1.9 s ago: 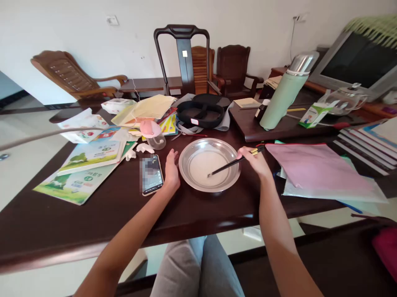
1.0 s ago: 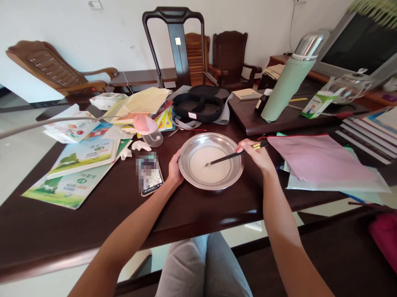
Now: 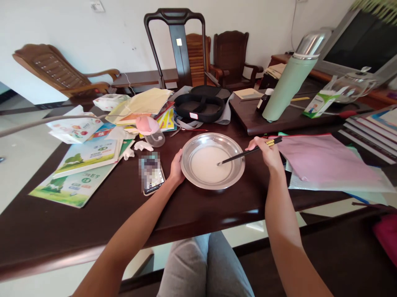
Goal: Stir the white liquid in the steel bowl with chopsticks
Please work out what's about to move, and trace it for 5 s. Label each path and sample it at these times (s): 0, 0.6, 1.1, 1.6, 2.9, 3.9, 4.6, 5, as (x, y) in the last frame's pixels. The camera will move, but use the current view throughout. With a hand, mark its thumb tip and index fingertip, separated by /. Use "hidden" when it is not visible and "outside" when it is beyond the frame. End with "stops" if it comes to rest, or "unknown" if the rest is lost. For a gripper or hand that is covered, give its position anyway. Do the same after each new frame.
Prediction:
black chopsticks with gold bands: (249, 152) (238, 154) (240, 151) (247, 150) (245, 155) (246, 152) (243, 151) (243, 150)
right hand: (253, 136)/(249, 150) (241, 142)/(240, 153) (244, 140)/(243, 151) (250, 136)/(247, 149) stops

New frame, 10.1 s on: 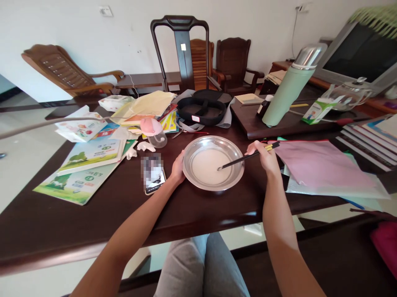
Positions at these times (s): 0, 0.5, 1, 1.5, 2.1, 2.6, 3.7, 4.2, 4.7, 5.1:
black chopsticks with gold bands: (249, 156) (240, 159) (239, 154) (249, 155) (239, 156) (246, 155) (245, 154) (248, 157) (240, 159) (239, 159)
right hand: (253, 140)/(249, 155) (245, 145)/(244, 157) (245, 143)/(244, 155) (251, 140)/(249, 154) (244, 144)/(244, 156) (248, 141)/(247, 154) (247, 141)/(247, 154) (250, 140)/(248, 155) (244, 145)/(244, 157) (244, 145)/(244, 158)

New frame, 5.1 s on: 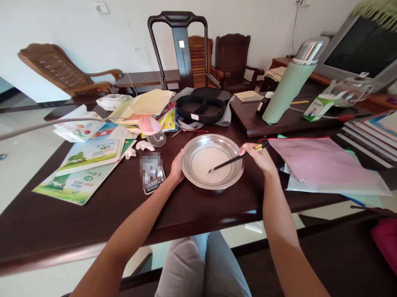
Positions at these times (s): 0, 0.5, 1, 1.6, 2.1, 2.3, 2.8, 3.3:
black chopsticks with gold bands: (239, 158) (246, 153) (246, 157) (245, 153) (247, 156) (241, 153) (247, 156) (238, 156)

